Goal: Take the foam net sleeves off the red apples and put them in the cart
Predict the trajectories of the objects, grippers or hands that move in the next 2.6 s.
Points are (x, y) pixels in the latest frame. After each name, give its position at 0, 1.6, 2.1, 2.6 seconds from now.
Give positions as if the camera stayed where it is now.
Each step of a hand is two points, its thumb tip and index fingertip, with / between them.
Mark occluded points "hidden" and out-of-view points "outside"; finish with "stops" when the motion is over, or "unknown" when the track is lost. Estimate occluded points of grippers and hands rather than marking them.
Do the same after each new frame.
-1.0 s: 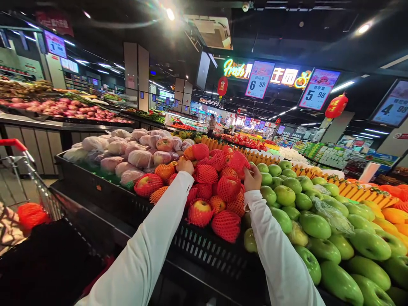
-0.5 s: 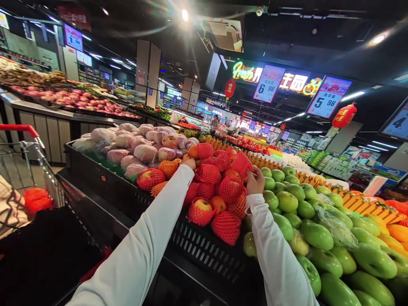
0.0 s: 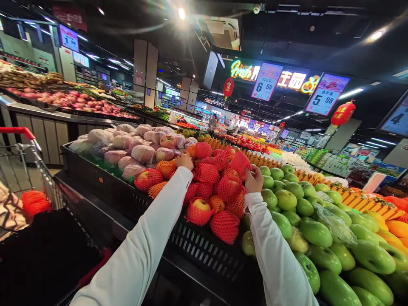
red apple: hidden (199, 146) (236, 169) (241, 169)
left hand: (189, 160)/(187, 154) (205, 144)/(197, 142) (229, 158)/(231, 163) (193, 179)/(195, 171)
right hand: (246, 168)/(247, 168) (247, 166)/(250, 165) (224, 174)/(233, 162) (231, 167)/(240, 165)

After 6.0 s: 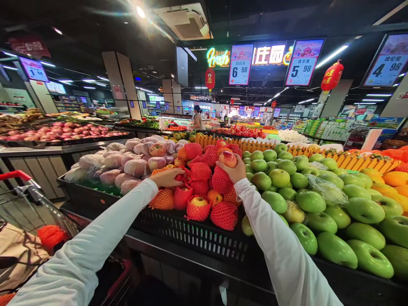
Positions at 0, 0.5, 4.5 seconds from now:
left hand: (182, 183)/(184, 181) (186, 177)/(186, 176) (190, 177)/(190, 173)

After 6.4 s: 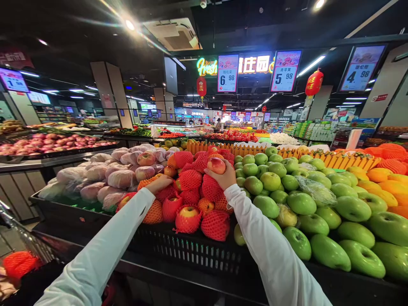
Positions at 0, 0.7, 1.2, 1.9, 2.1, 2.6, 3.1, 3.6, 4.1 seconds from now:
red apple: (217, 166) (217, 165) (219, 166) (198, 166) (207, 175) (203, 169) (204, 171) stops
right hand: (203, 170)/(216, 162) (205, 168)/(217, 162) (211, 163)/(219, 163) (228, 157)/(229, 158) (225, 158)/(225, 157) (213, 166)/(218, 166) (225, 160)/(225, 160) (212, 174)/(210, 160) (214, 165)/(211, 166)

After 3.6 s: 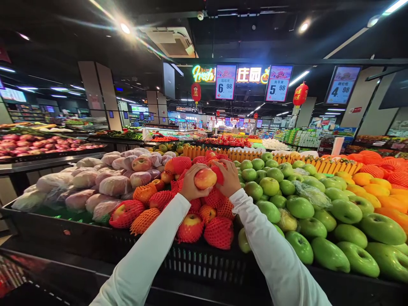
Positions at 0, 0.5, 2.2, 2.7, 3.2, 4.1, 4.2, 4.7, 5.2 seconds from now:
red apple: (205, 179) (207, 180) (203, 169) (191, 159) (204, 167) (206, 171) (208, 173) (215, 170) (215, 174)
red foam net sleeve: (218, 172) (217, 170) (226, 171) (214, 170) (217, 169) (215, 173) stops
left hand: (211, 186)/(209, 172) (213, 188)/(211, 173) (213, 176)/(198, 160) (199, 164)/(182, 153) (205, 170)/(204, 159) (207, 170)/(208, 166) (211, 174)/(210, 167) (210, 172)/(205, 175) (210, 174)/(209, 174)
right hand: (214, 180)/(211, 165) (217, 171)/(213, 171) (237, 161)/(231, 166) (218, 174)/(220, 176) (213, 181)/(210, 172) (212, 185)/(210, 172) (211, 186)/(210, 173) (217, 177)/(220, 170) (210, 183)/(218, 174)

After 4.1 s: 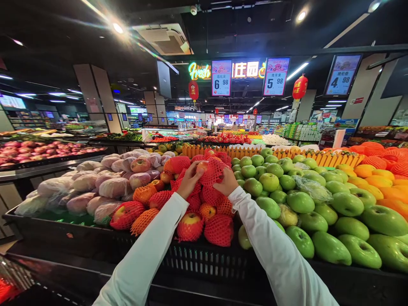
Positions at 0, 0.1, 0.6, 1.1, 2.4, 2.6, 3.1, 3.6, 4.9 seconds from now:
red apple: (203, 169) (206, 172) (213, 168) (213, 172) hidden hidden hidden hidden hidden
left hand: (204, 169)/(205, 164) (209, 172)/(208, 165) (208, 170)/(203, 173) (207, 172)/(207, 172) (169, 177)/(155, 167) (175, 183)/(165, 175) unknown
right hand: (210, 183)/(208, 170) (210, 184)/(209, 172) (215, 175)/(219, 168) (208, 181)/(217, 171) (218, 164)/(214, 169) (218, 164)/(214, 168) (221, 161)/(217, 169) (217, 162)/(215, 170) (216, 163)/(218, 171)

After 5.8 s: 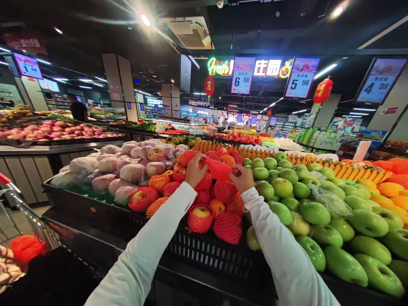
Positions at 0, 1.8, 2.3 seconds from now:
red foam net sleeve: (219, 170) (238, 166) (232, 168)
right hand: (228, 173)/(230, 171) (240, 168)/(241, 164) (230, 169)/(235, 175)

